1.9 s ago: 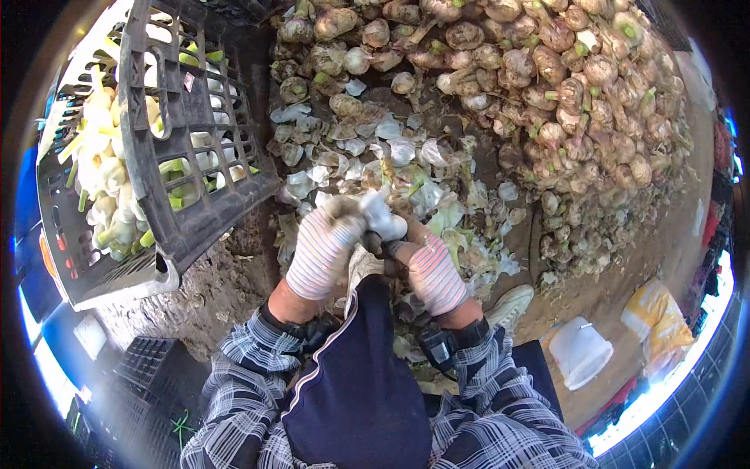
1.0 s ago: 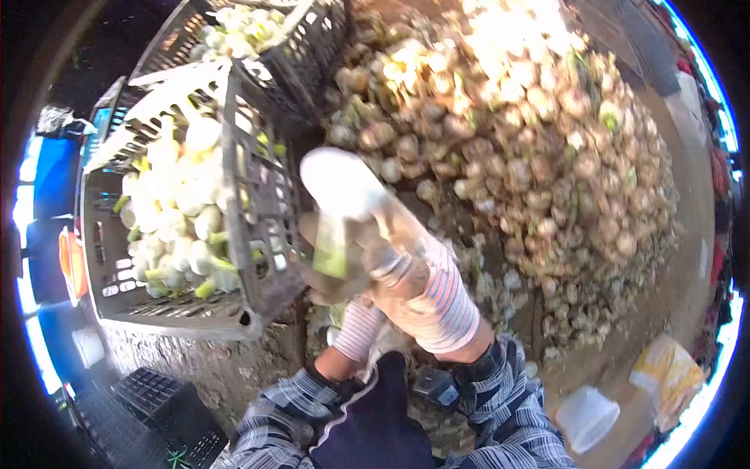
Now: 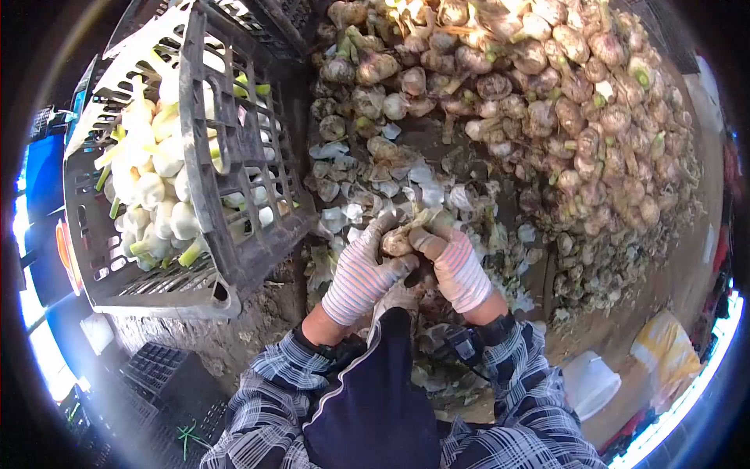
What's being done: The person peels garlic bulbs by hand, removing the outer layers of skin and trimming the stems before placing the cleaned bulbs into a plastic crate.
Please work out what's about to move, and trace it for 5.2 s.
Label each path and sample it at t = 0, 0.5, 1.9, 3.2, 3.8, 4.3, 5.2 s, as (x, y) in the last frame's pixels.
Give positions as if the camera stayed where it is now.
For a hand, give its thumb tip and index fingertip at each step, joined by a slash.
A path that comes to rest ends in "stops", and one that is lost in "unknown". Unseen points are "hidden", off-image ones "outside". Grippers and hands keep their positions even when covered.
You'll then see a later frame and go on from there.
small garlic bulb with long stem: (398, 240) (414, 255) (398, 262) (395, 260) (395, 267) (408, 268) (430, 279)
left hand: (415, 262)/(395, 218) (409, 275)/(402, 221) (411, 278)/(408, 235) (396, 269)/(400, 236) (399, 271)/(399, 230) (419, 289)/(407, 247) (413, 291)/(412, 273)
right hand: (418, 228)/(405, 239) (413, 256)/(408, 247) (434, 257)/(424, 241) (416, 268)/(420, 248) (420, 271)/(414, 256) (436, 277)/(433, 252) (433, 292)/(442, 254)

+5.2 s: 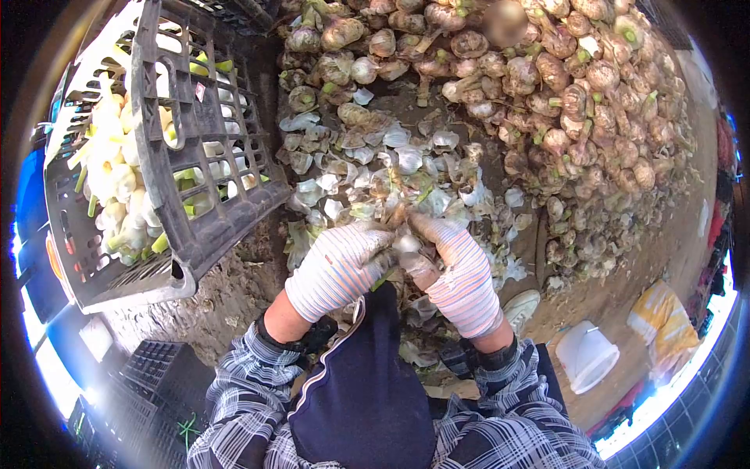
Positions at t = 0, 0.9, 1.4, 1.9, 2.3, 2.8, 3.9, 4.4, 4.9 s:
small garlic bulb with long stem: (405, 245) (406, 241) (407, 247) (401, 237) (390, 250) (392, 236) hidden hidden hidden
garlic bulb with green stem: (353, 115) (353, 115) (353, 115) (353, 115) (353, 115) (353, 115) hidden (382, 218) (398, 216)
left hand: (389, 260)/(387, 240) (377, 243)/(377, 228) (385, 248)/(388, 229) (397, 266)/(394, 220) (384, 272)/(398, 212) (389, 242)/(380, 207) unknown
right hand: (409, 259)/(418, 217) (407, 248)/(418, 215) (408, 253)/(414, 217) (413, 247)/(418, 219) (414, 239)/(416, 228) (410, 243)/(410, 237) (358, 133)/(341, 111) (424, 218)/(414, 195) (415, 239)/(406, 213)

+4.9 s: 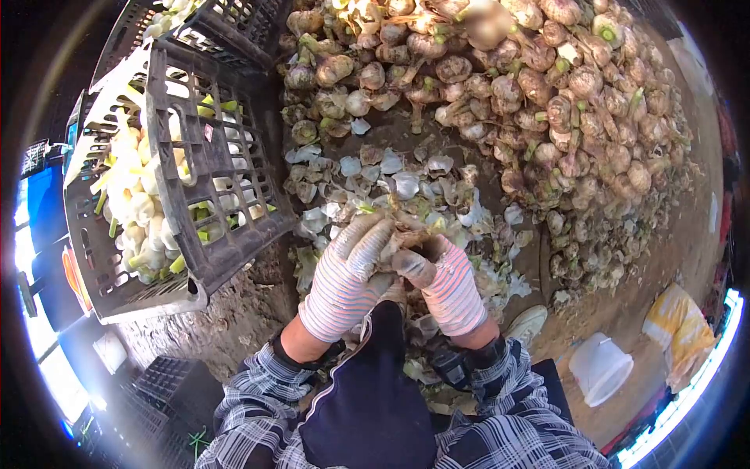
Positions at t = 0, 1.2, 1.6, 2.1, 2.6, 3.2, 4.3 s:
garlic bulb with green stem: (387, 240) (376, 257) (377, 244) (391, 261) (394, 270) (403, 255) (397, 224)
left hand: (387, 273)/(389, 222) (384, 280)/(370, 222) (397, 267)/(368, 212) (400, 286)/(398, 227) (404, 299)/(394, 236) (388, 270)/(381, 249) (355, 230)/(363, 222)
right hand: (397, 260)/(393, 237) (407, 259)/(401, 248) (397, 270)/(398, 244) (418, 246)/(427, 214) (434, 241)/(439, 212) (408, 270)/(414, 235) (396, 249)/(385, 222)

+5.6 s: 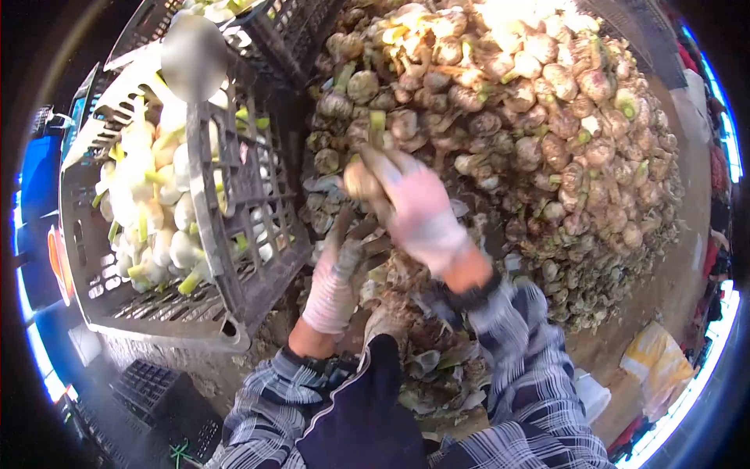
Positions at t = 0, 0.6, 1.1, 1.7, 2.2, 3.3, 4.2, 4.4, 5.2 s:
large garlic bulb with thick stem: (363, 178) (392, 278) (410, 307) (452, 339) (488, 379) (434, 302) (436, 323) (421, 292) hidden
pink-tinged garlic bulb: (365, 139) (365, 139) (365, 139) (365, 139) (365, 139) (365, 139) (365, 139) (365, 139) (345, 134)
left hand: (356, 238)/(364, 217) (388, 283)/(381, 241) (432, 339)/(417, 284) (455, 368)/(446, 312) (498, 409)/(488, 341) (396, 281)/(405, 278) (372, 258)/(386, 267) (366, 259)/(380, 249) (371, 264)/(372, 251)
right hand: (383, 188)/(366, 157) (405, 289)/(398, 276) (423, 309)/(429, 309) (456, 351)/(467, 325) (444, 323)/(462, 284) (438, 325)/(443, 278) (453, 336)/(427, 336) (428, 316)/(410, 311) (376, 153)/(366, 140)

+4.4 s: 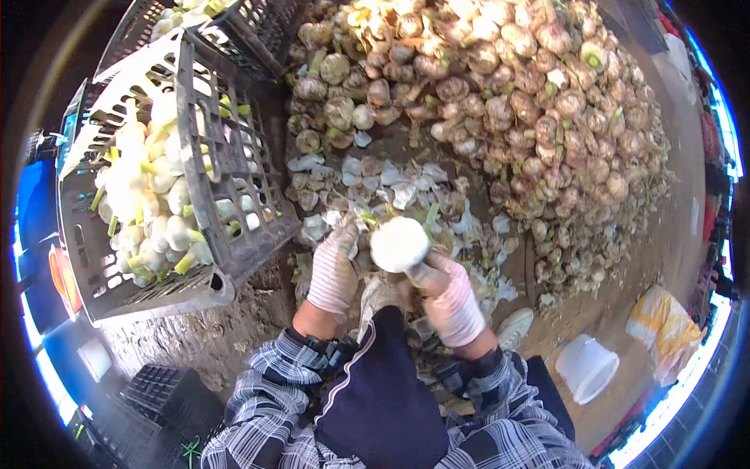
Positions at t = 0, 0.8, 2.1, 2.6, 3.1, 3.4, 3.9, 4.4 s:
pink-tinged garlic bulb: (339, 113) (319, 110) (386, 226) (391, 243) (390, 252) (402, 245) (412, 255) (416, 249)
left hand: (347, 222)/(362, 213) (354, 228)/(355, 217) (393, 252)/(378, 196) (395, 267)/(384, 211) (399, 279)/(382, 224) (387, 244)/(390, 216) (423, 284)/(405, 228) (402, 267)/(401, 245)
right hand: (408, 266)/(392, 265) (350, 125)/(340, 114) (389, 226)/(395, 208) (405, 243)/(405, 233) (418, 256)/(410, 248) (423, 245)/(419, 228) (425, 237)/(433, 218) (426, 273)/(426, 230)

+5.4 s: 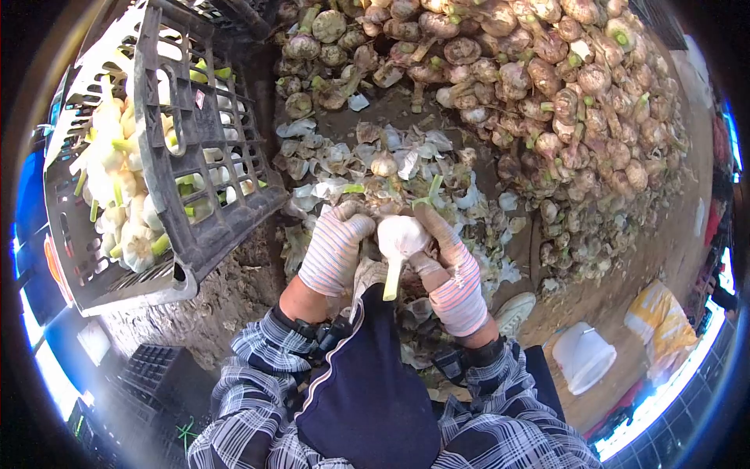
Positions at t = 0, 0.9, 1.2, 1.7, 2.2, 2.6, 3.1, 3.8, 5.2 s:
pink-tinged garlic bulb: (401, 237) (412, 225) (418, 225) (408, 227) hidden hidden hidden hidden hidden
brown garlic bulb with green stem: (332, 95) (332, 95) (332, 95) (332, 95) (332, 95) (326, 127) (382, 213) (384, 224) (408, 280)
left hand: (372, 223)/(384, 214) (405, 247)/(394, 206) (387, 250)/(387, 225) (337, 209)/(341, 189) (342, 210)/(345, 208) (345, 199)/(302, 160) (388, 239)/(376, 177) (385, 246)/(377, 194) (408, 317)/(415, 250)
right hand: (413, 258)/(419, 211) (434, 245)/(417, 259) (419, 248)/(410, 261) (414, 255)/(392, 252) (367, 159)/(370, 121) (337, 122)/(341, 111) (383, 211)/(389, 189) (392, 224)/(390, 215) (444, 241)/(452, 212)

